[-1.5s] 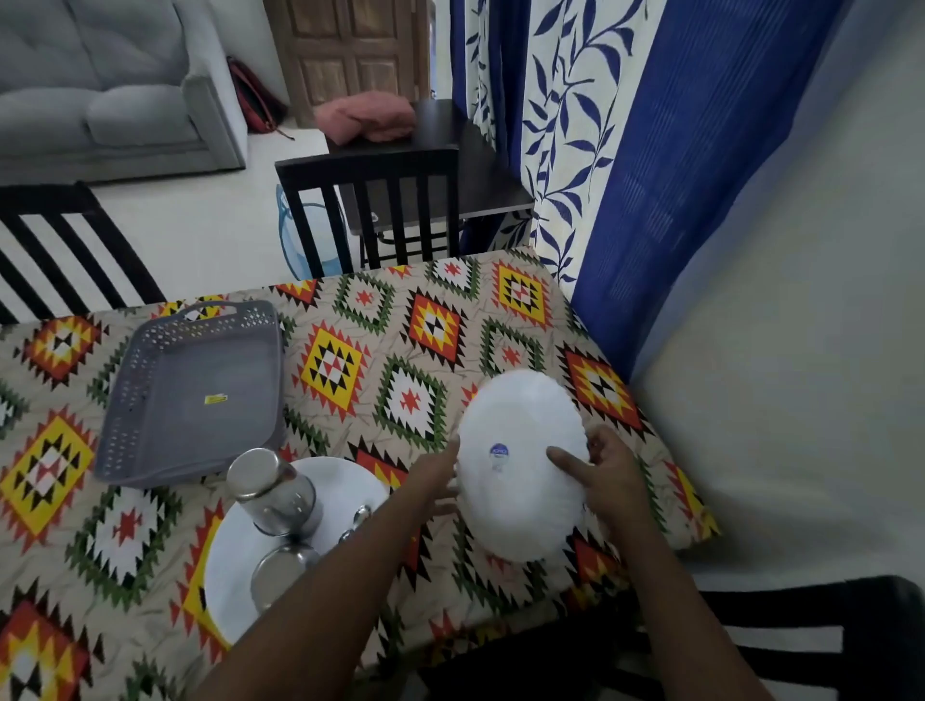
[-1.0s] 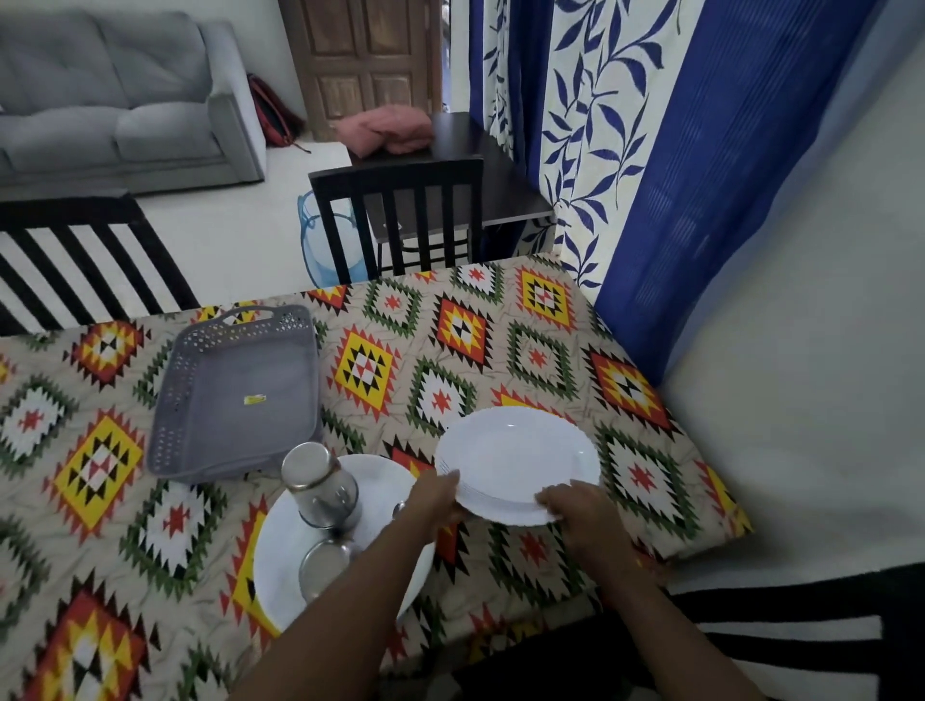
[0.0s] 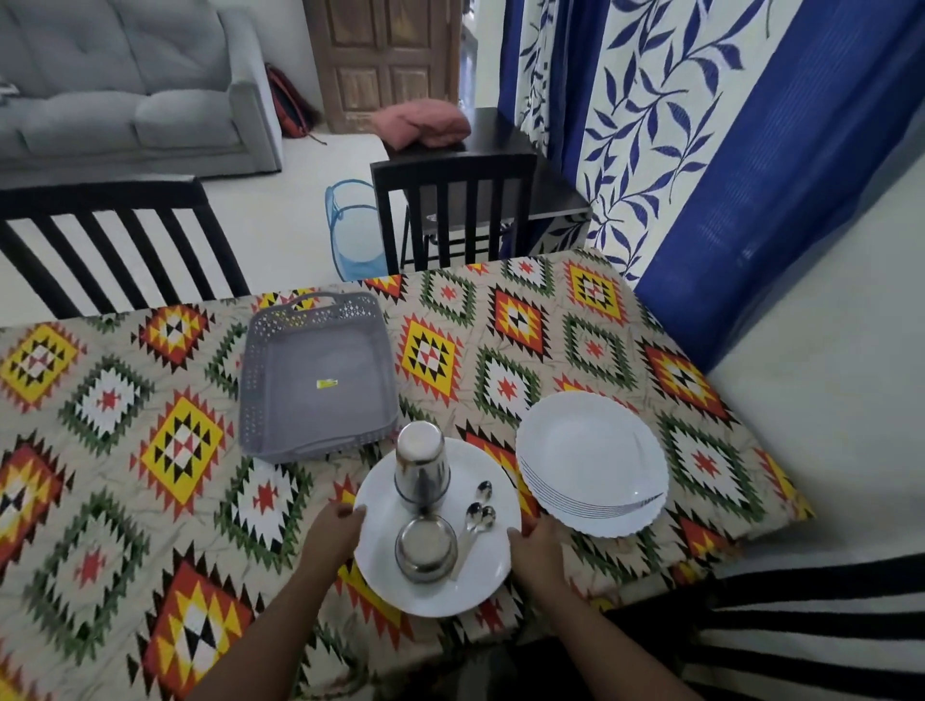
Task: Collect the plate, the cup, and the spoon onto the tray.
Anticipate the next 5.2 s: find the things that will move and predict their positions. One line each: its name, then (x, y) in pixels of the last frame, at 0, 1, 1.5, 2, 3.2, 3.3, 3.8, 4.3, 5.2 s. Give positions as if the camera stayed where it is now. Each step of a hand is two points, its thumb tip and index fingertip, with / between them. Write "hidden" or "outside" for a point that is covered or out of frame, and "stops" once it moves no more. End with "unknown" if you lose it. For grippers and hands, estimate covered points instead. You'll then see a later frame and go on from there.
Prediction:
stack of white scalloped plates: (591, 461) (591, 461) (591, 461) hidden (531, 573) (534, 573) (515, 533) (418, 497) hidden
white plate with steel cups, bowl and spoons: (437, 526) (465, 508) (569, 472) (595, 467) (583, 470) (584, 469) (538, 435) (401, 398) (324, 387)
left hand: (363, 508)/(359, 530) (394, 485)/(390, 492) (503, 449)/(498, 456) (530, 446)/(526, 461) (531, 455)/(516, 452) (532, 455)/(518, 451) (479, 423)/(468, 426) (339, 389)/(328, 393) (270, 351)/(270, 344)
right hand: (511, 532)/(527, 522) (546, 521)/(543, 520) (644, 491)/(640, 499) (667, 487)/(658, 486) (650, 466)/(654, 454) (651, 471)/(653, 458) (607, 433)/(604, 422) (461, 387)/(461, 379) (363, 392)/(374, 393)

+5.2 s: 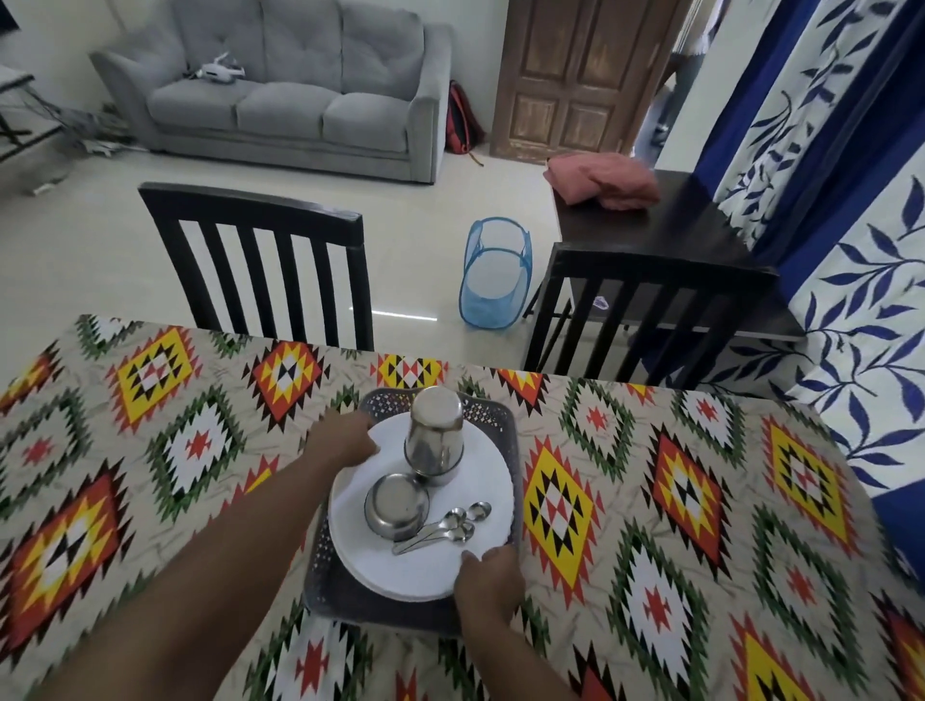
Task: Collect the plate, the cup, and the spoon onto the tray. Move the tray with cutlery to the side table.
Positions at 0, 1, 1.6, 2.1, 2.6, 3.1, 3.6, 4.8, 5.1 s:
left hand: (375, 449)/(378, 433) (334, 544)/(358, 513) outside outside outside outside outside (110, 194)/(117, 202) (171, 154)/(175, 162)
right hand: (471, 557)/(483, 559) (481, 571)/(494, 590) outside outside outside outside outside (139, 307)/(134, 311) (177, 257)/(177, 265)

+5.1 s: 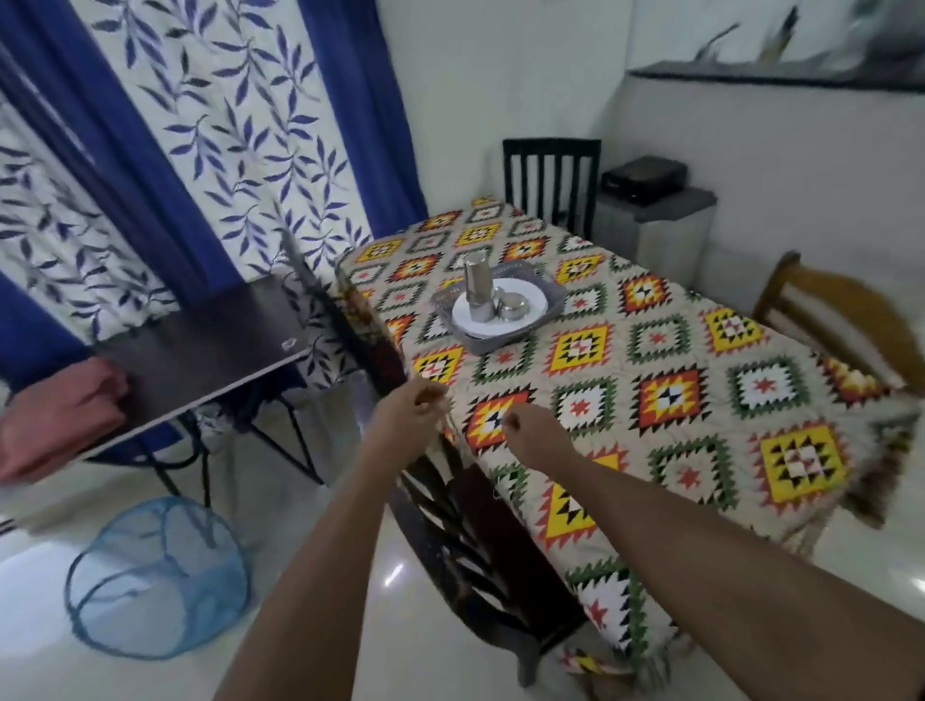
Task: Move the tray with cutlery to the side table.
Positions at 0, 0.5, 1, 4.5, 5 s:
white plate with steel cups, bowl and spoons: (500, 308) (500, 308) (500, 308) hidden (246, 234)
grey plastic tray: (500, 308) (500, 308) (500, 308) hidden (258, 243)
left hand: (441, 400)/(447, 392) (366, 368)/(372, 363) (369, 309)/(374, 308) unknown
right hand: (506, 421)/(510, 432) (431, 365)/(432, 372) (419, 320)/(420, 328) unknown

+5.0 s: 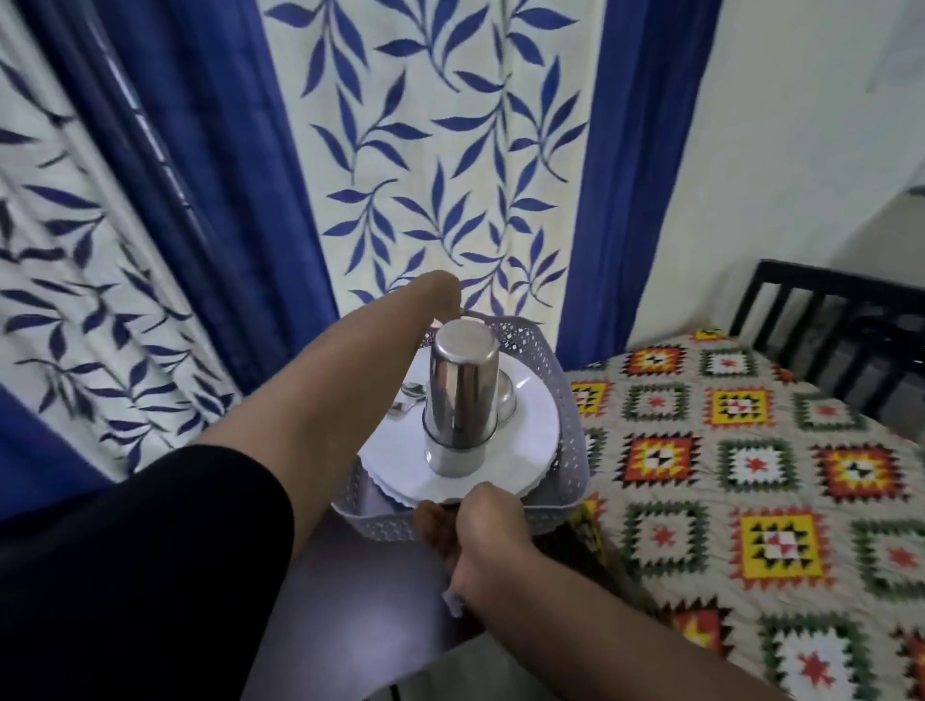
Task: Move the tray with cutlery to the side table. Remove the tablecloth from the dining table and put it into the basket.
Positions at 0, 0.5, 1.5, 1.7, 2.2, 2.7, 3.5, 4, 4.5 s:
white plate with steel cups, bowl and spoons: (460, 428) (378, 501) (381, 549) (381, 549) (382, 546) (382, 546) hidden hidden hidden
grey plastic tray: (465, 432) (387, 511) (393, 568) (393, 567) (389, 568) (389, 568) hidden hidden hidden
colourful patterned tablecloth: (766, 513) (766, 513) (766, 513) (766, 513) (766, 513) (766, 513) (766, 513) (766, 513) (899, 688)
left hand: (450, 325)/(436, 325) (364, 395)/(358, 399) (360, 454)/(351, 459) (358, 456)/(351, 462) (390, 404)/(391, 412) (520, 365)/(525, 375) (908, 601)/(873, 589) (875, 562)/(840, 506) (830, 558)/(797, 494)
right hand: (461, 514)/(435, 502) (371, 556)/(357, 564) (375, 616)/(362, 618) (380, 606)/(364, 602) (401, 579)/(391, 592) (520, 441)/(507, 453) outside outside outside

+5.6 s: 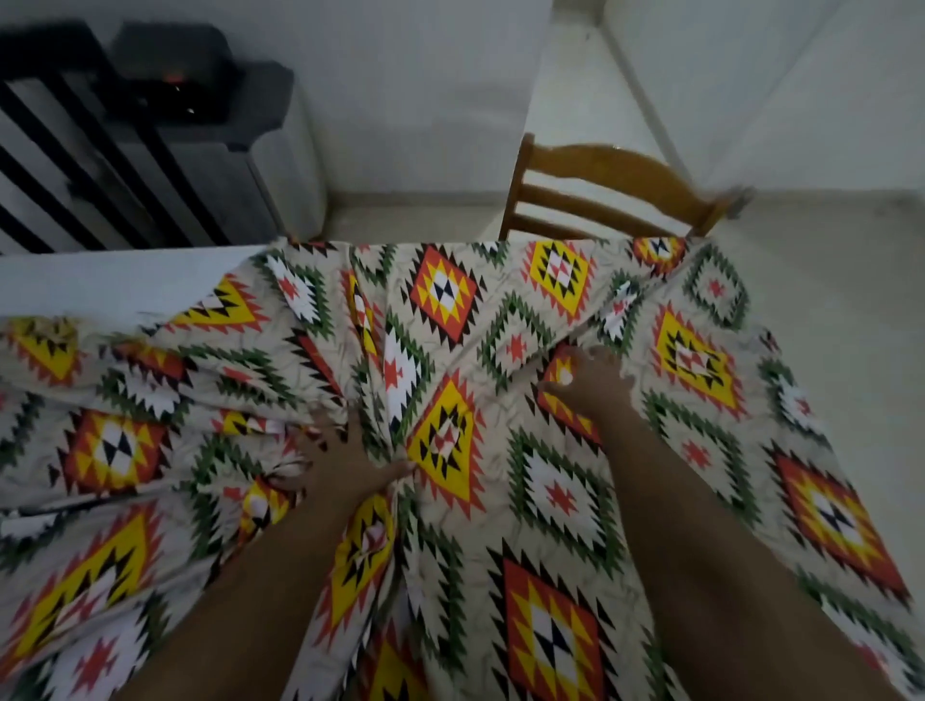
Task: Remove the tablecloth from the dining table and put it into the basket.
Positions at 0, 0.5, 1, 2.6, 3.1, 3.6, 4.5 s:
colourful patterned tablecloth: (462, 470) (449, 453) (432, 445) (389, 482) (407, 494) (425, 506) (425, 499)
left hand: (417, 459)/(349, 402) (417, 455)/(349, 393) (379, 465)/(336, 393) (285, 390)/(248, 363) unknown
right hand: (540, 385)/(569, 353) (597, 386)/(594, 379) (395, 514)/(410, 515) (342, 538)/(354, 531) unknown

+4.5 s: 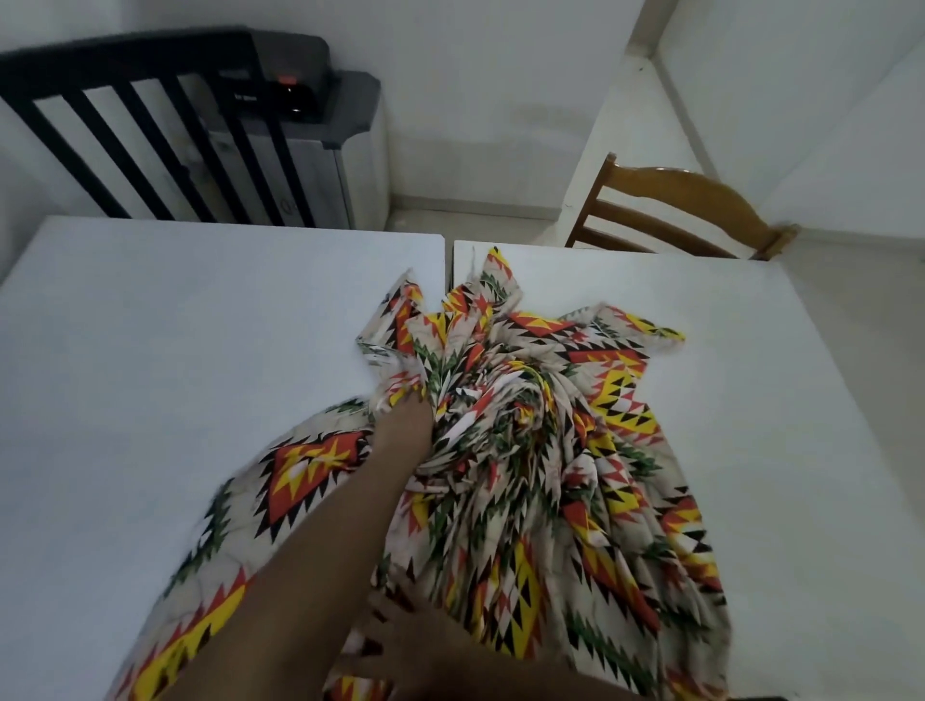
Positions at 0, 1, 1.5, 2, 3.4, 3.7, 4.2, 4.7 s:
colourful patterned tablecloth: (477, 484) (502, 371) (505, 388) (482, 440) (479, 475) (459, 477) (438, 494) (438, 502)
left hand: (414, 434)/(419, 409) (423, 460)/(427, 425) (383, 515)/(400, 498) (399, 474)/(402, 481) (385, 489)/(416, 451) (394, 481)/(417, 453) (396, 482)/(404, 414) (419, 509)/(415, 421)
right hand: (377, 689)/(351, 639) (493, 437)/(486, 424) (607, 363)/(602, 371) (462, 358)/(479, 320) (608, 414)/(595, 431) (465, 418)/(508, 402) (471, 479)/(450, 439) (456, 455)/(467, 410)

